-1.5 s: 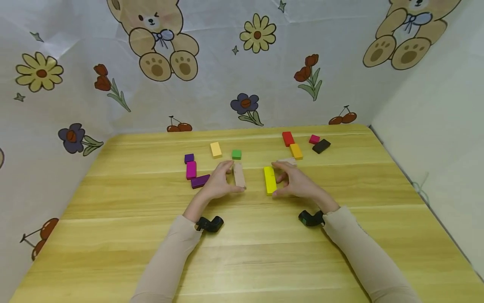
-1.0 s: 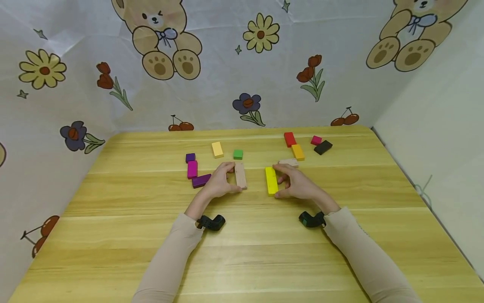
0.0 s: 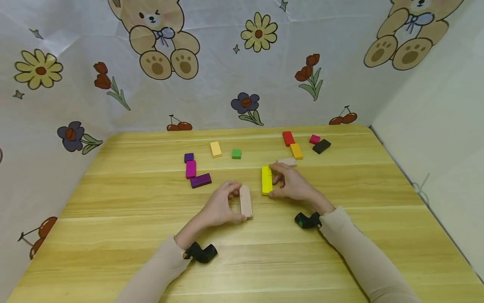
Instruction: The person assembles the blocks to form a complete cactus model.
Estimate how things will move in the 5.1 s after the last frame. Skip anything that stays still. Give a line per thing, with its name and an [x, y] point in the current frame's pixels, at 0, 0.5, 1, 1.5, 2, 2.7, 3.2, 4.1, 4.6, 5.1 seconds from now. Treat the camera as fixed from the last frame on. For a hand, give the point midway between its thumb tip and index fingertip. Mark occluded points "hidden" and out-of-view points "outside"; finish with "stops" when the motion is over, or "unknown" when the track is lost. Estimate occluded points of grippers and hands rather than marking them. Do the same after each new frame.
long natural wood block: [246, 202] [250, 221] [253, 224] stops
long bright yellow block: [267, 180] [254, 184] [250, 188] stops
left hand: [247, 202] [252, 222] [255, 225] [255, 226] [255, 226] [255, 217] unknown
right hand: [272, 180] [260, 184] [254, 189] [254, 187] [254, 189] [262, 175] [289, 159] [249, 149] [241, 153] [245, 155]

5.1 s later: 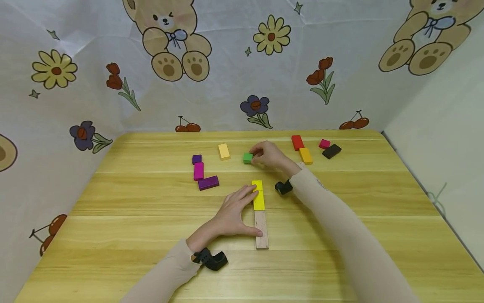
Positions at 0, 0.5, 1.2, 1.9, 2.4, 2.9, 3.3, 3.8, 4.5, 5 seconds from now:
small green block: [248, 157] [257, 173] stops
short natural wood block: [297, 167] [297, 167] [297, 167] [297, 167] [297, 167] [297, 167] [295, 168] [295, 167] [283, 178] [275, 187]
right hand: [254, 158] [263, 173] [263, 176] [293, 168] [311, 166] [307, 166] [306, 166] [306, 169] [295, 178] [287, 187]

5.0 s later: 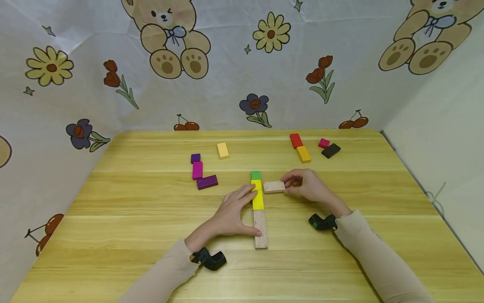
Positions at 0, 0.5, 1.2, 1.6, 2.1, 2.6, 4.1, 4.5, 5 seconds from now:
orange block: [303, 154] [303, 154] [303, 154] [303, 154] [300, 155] [299, 154] [288, 162] [281, 170] [280, 173]
right hand: [286, 187] [285, 190] [297, 170] [310, 155] [308, 155] [307, 155] [295, 162] [288, 170] [286, 174]

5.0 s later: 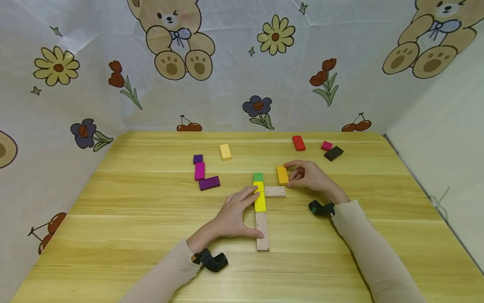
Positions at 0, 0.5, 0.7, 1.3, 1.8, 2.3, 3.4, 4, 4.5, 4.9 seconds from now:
red block: [299, 143] [299, 143] [299, 143] [299, 143] [299, 143] [297, 142] [286, 152] [279, 160] stops
right hand: [289, 176] [288, 178] [288, 178] [290, 174] [303, 149] [300, 141] [291, 152] [286, 159] stops

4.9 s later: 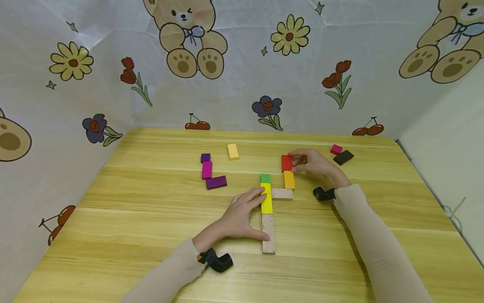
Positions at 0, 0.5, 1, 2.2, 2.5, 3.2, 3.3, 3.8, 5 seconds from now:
pale yellow block: [233, 151] [233, 151] [233, 151] [233, 151] [233, 151] [234, 151] [234, 150] [259, 154] [266, 166]

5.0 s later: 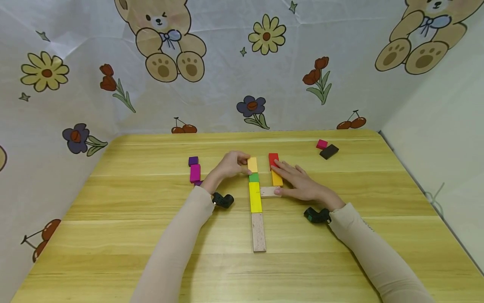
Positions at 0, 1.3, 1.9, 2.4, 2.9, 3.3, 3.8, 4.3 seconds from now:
left hand: [254, 164] [258, 196] unknown

